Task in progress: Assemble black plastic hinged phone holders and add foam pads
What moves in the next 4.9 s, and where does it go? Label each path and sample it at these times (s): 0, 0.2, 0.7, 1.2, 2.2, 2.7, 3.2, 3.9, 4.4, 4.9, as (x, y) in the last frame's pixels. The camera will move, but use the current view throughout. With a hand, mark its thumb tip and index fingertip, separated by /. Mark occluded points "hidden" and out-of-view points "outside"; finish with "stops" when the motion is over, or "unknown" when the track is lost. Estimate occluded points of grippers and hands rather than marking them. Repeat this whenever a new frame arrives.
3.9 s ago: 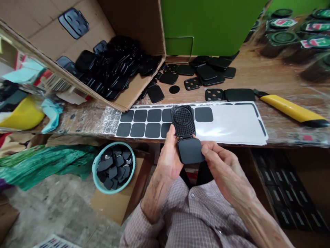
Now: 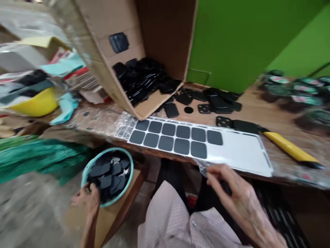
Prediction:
black hinged phone holder: (235, 125) (235, 125) (235, 125) (235, 125) (221, 109) (196, 142) (196, 153) (199, 155) stops
dark square foam pad: (199, 149) (199, 149) (199, 149) hidden hidden (222, 177) (206, 172) (202, 171) (201, 170) (199, 170)
right hand: (208, 175)/(204, 173) (213, 149)/(208, 147) (200, 143)/(196, 142) (262, 151)/(259, 152) (292, 180)/(285, 178) (244, 175)/(242, 164) (221, 165)/(218, 174) (216, 166)/(215, 174) (214, 165)/(214, 174) (212, 166)/(211, 172)

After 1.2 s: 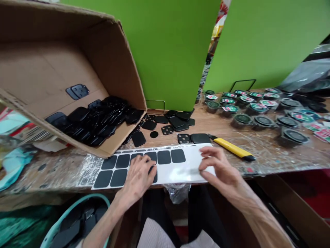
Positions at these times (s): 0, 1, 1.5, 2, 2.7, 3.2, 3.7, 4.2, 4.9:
black hinged phone holder: (192, 138) (167, 137) (156, 172) (158, 183) (161, 184) (161, 184) (160, 185) (160, 184) (155, 185)
dark square foam pad: hidden hidden (179, 204) (168, 202) (166, 201) (166, 201) (165, 201) (165, 200) (160, 202)
left hand: (157, 164)/(160, 161) (167, 133)/(172, 130) (144, 164)/(162, 167) (145, 171)/(163, 175) (148, 172)/(166, 177) (149, 173)/(165, 177) (149, 172)/(165, 174) (149, 172)/(164, 175) (141, 177)/(159, 180)
right hand: (197, 169)/(196, 170) (224, 187)/(222, 186) (189, 197)/(188, 185) (173, 192)/(176, 201) (172, 193)/(175, 201) (171, 193)/(175, 202) (171, 194)/(173, 200) (171, 194)/(174, 200) (167, 197)/(172, 192)

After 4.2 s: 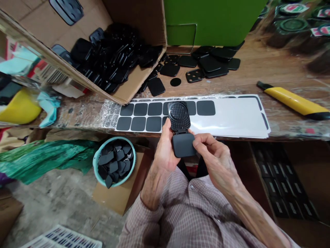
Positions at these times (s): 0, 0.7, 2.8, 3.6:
left hand: (168, 119)/(187, 122) (160, 123)/(182, 127) unknown
right hand: (194, 141)/(195, 146) (190, 142)/(196, 138) (207, 135)/(204, 134) (202, 104)/(197, 105)

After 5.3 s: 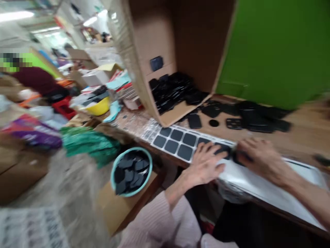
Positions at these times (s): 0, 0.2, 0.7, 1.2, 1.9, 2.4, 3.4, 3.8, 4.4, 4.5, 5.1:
black hinged phone holder: (253, 117) (253, 117) (245, 116) (236, 115) (256, 161) (199, 163) (210, 165) (211, 165) (213, 169) stops
dark square foam pad: hidden (242, 155) outside outside (288, 153) (281, 170) (266, 207) (244, 196) (220, 186) (220, 186) (218, 186)
left hand: (224, 166)/(226, 154) (221, 161)/(224, 152) (274, 115)/(257, 103) (235, 111)/(232, 111) (232, 136)/(238, 152) (186, 141)/(213, 147) (203, 142)/(225, 154) (200, 143)/(225, 158) (202, 146)/(223, 157) (202, 146)/(223, 157) (202, 147)/(224, 160)

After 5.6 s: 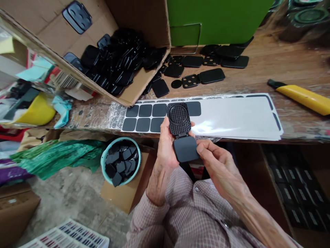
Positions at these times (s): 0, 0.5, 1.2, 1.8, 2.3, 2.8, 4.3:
black hinged phone holder: (182, 134) (181, 135) (178, 135) (127, 169) hidden hidden hidden
dark square foam pad: (186, 149) (185, 149) (183, 150) (134, 175) hidden hidden hidden
dark square foam pad: (193, 108) (193, 108) (193, 108) (193, 108) (193, 108) (193, 108) (250, 112)
left hand: (168, 115)/(187, 118) (167, 115)/(189, 123) (163, 117)/(186, 122) (123, 163)/(126, 162) unknown
right hand: (197, 145)/(196, 150) (196, 146)/(196, 151) (195, 149)/(196, 154) (156, 182)/(161, 173) (152, 182)/(158, 179) (204, 124)/(199, 123) (270, 110)/(270, 105)

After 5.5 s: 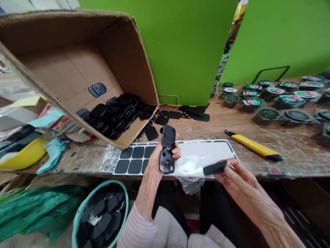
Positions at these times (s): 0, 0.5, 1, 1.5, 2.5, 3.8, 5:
black hinged phone holder: (168, 149) (173, 171) (173, 176) (173, 178) (173, 177) (171, 177) (106, 223)
dark square foam pad: (215, 168) (203, 193) (181, 194) (180, 194) (179, 193) (176, 193) (111, 232)
left hand: (169, 132)/(179, 137) (157, 153)/(178, 161) (156, 159)/(177, 165) (156, 160)/(173, 165) (156, 161)/(173, 167) (154, 160)/(173, 168) (89, 215)/(101, 210)
right hand: (226, 167)/(225, 170) (208, 187)/(209, 192) (187, 186)/(187, 195) (185, 186)/(184, 192) (184, 187)/(184, 194) (182, 188)/(185, 196) unknown

